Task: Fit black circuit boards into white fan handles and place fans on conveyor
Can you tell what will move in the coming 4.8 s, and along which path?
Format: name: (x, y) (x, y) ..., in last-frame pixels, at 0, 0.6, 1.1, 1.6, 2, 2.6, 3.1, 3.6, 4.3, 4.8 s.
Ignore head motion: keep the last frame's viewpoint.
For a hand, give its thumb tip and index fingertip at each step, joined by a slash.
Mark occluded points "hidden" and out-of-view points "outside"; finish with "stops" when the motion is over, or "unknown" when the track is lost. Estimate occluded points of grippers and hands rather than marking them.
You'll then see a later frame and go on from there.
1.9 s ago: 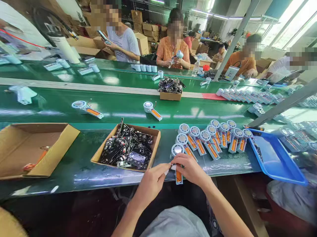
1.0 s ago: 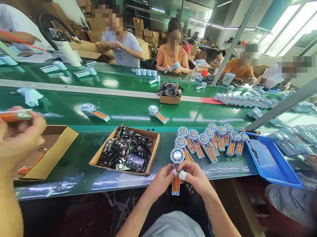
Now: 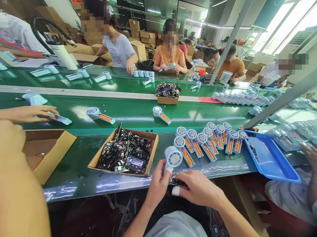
white handheld fan with orange battery: (171, 165) (174, 166) (172, 160) (169, 155) (169, 154) (165, 153) stops
black circuit board: (179, 184) (177, 174) (175, 169) (173, 162) (170, 159) (159, 161) stops
white handheld fan with orange battery: (184, 150) (184, 150) (184, 150) (184, 150) (184, 150) (182, 147) (184, 158) (185, 164) (182, 164) (181, 165)
black circuit board: hidden hidden hidden hidden (116, 149) (182, 167) (169, 171) (167, 170) (168, 169) (172, 172)
left hand: (171, 166)/(172, 167) (176, 170)/(176, 163) (171, 166)/(172, 158) (169, 166)/(173, 163) (114, 151)/(118, 148) (184, 167)/(186, 166) (171, 171)/(173, 167) (173, 169)/(172, 166) (177, 166)/(172, 175) (172, 173)/(174, 182)
right hand: (178, 184)/(179, 187) (180, 171)/(181, 182) (178, 175)/(175, 160) (175, 171)/(174, 155) (172, 170)/(171, 155) (184, 151)/(182, 149) (191, 164)/(185, 162) (181, 167)/(178, 169) (181, 172)/(173, 170) (181, 170)/(174, 171)

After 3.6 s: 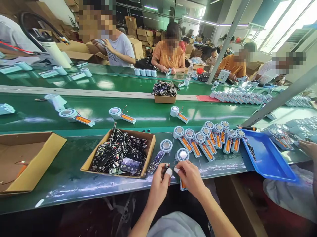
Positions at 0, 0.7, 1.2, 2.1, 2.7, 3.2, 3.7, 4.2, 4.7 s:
white handheld fan with orange battery: (183, 165) (179, 166) (178, 166) (179, 169) (177, 167) (175, 172) stops
black circuit board: (164, 170) (165, 170) (169, 173) (170, 174) (166, 173) (166, 172) (165, 173) stops
left hand: (170, 170)/(170, 166) (174, 167)/(169, 176) (170, 174)/(172, 184) (168, 177)/(170, 184) (165, 176)/(169, 169) (167, 173)/(170, 175) (167, 174)/(168, 170) (167, 175)/(171, 172) (164, 172)/(168, 167)
right hand: (179, 167)/(176, 170) (179, 173)/(171, 171) (178, 171)/(171, 172) (177, 171)/(171, 172) (185, 163)/(181, 159) (174, 171)/(169, 170) (175, 169)/(170, 171) (176, 170)/(169, 169) (180, 176)/(174, 170)

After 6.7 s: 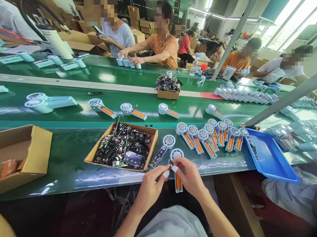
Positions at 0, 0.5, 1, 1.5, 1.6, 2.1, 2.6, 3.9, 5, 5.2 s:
white handheld fan with orange battery: (163, 149) (163, 149) (163, 149) (163, 149) (163, 149) (163, 149) (163, 149) (163, 149) (177, 139) (206, 95)
black circuit board: (158, 157) (158, 157) (158, 157) (158, 157) (158, 157) (158, 157) (158, 157) (158, 157) (200, 111) (207, 103)
white handheld fan with orange battery: (177, 168) (178, 166) (181, 168) (179, 165) (179, 165) (180, 163) (184, 164) (179, 157) (182, 141) (215, 89)
black circuit board: (162, 175) (171, 172) (190, 193) (193, 186) (195, 183) (183, 183) (188, 178) (181, 165) (209, 107) (213, 99)
left hand: (167, 172)/(173, 167) (171, 174)/(178, 168) (182, 177)/(186, 168) (180, 172)/(179, 162) (179, 170)/(179, 163) (177, 167)/(178, 162) (183, 176)/(183, 163) (175, 162)/(178, 157) (156, 167)/(165, 158) (170, 164)/(173, 156)
right hand: (177, 168)/(171, 165) (177, 165)/(173, 169) (184, 175)/(183, 176) (187, 172)/(188, 166) (185, 172)/(186, 167) (181, 189)/(179, 185) (185, 172)/(187, 187) (182, 177)/(177, 158) (180, 153)/(178, 151) (207, 111)/(206, 109)

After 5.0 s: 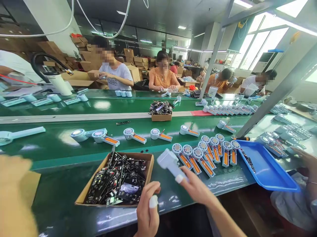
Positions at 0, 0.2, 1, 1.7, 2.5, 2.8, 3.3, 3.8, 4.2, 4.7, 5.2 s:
white handheld fan with orange battery: (169, 163) (190, 119) (201, 126) stops
black circuit board: (189, 131) (194, 124) (198, 127) (206, 132) stops
white handheld fan with orange battery: (172, 166) (194, 117) (207, 126) stops
black circuit board: (196, 127) (198, 122) (202, 125) (210, 130) stops
white handheld fan with orange battery: (188, 131) (188, 131) (186, 129) (171, 148) (183, 169) stops
white handheld fan with orange battery: (160, 135) (160, 135) (160, 135) (167, 163) (173, 177) (169, 175) (171, 179) (170, 185) stops
black circuit board: hidden hidden hidden hidden (128, 168) (160, 186) (161, 191) (156, 193) (159, 197) (160, 196) (162, 194)
left hand: (152, 197)/(160, 185) (167, 190)/(170, 180) (167, 185)/(173, 185) (153, 189)/(159, 183) (124, 163)/(129, 160) (163, 186)/(166, 181) (168, 187)/(168, 190) (166, 188)/(166, 192) (164, 194)/(165, 203) (163, 196)/(164, 206) (160, 200)/(165, 202)
right hand: (177, 176)/(174, 174) (197, 129)/(196, 127) (183, 132)/(184, 131) (164, 164)/(167, 157) (187, 182)/(181, 177) (173, 181)/(169, 185) (172, 186)/(165, 188) (171, 189)/(164, 192) (170, 189)/(165, 193) (169, 191)/(166, 197) (169, 191)/(165, 197)

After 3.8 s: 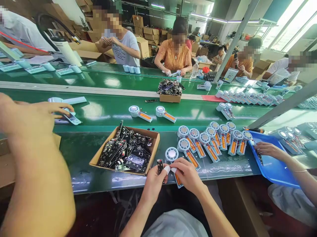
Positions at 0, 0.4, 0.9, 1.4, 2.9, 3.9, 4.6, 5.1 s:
black circuit board: (160, 168) (163, 172) (163, 171) (165, 170) (164, 169) (164, 168) (161, 175) (160, 175)
left hand: (170, 166)/(169, 169) (168, 170)/(168, 178) (166, 172)/(167, 180) (163, 174)/(168, 177) (161, 172)/(165, 165) (162, 173)/(164, 162) (162, 174)/(168, 164) (162, 173)/(171, 166)
right hand: (174, 167)/(168, 169) (174, 167)/(169, 170) (173, 169)/(170, 173) (172, 169)/(169, 173) (175, 164)/(172, 162) (173, 165)/(169, 168) (171, 165)/(169, 171) (171, 166)/(167, 166)

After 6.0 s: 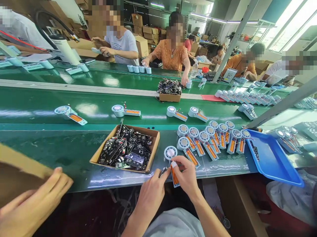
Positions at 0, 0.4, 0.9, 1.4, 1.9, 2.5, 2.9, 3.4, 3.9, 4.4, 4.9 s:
white handheld fan with orange battery: (173, 165) (171, 164) (171, 165) (172, 168) (172, 168) (172, 168) (173, 168) (173, 168) (175, 171) (172, 165) (174, 168)
black circuit board: (163, 172) (163, 170) (162, 171) (160, 172) (163, 169) (163, 170) (161, 172) (158, 176) (186, 187) (192, 168) (183, 182)
left hand: (157, 181)/(171, 169) (156, 177)/(169, 166) (160, 176)/(165, 165) (159, 175)/(163, 166) (159, 177)/(166, 166) (160, 176)/(168, 166) (161, 174)/(169, 166) (164, 173)/(171, 169) (176, 172)/(175, 172) (175, 167)/(172, 163) (173, 166)/(174, 167)
right hand: (175, 163)/(170, 162) (174, 167)/(166, 164) (174, 168)/(166, 166) (174, 169)/(166, 168) (172, 168)/(169, 172) (171, 166)/(167, 168) (173, 166)/(164, 166) (172, 168)/(167, 167) (177, 171)/(175, 174) (188, 168)/(186, 160) (176, 183)/(182, 193)

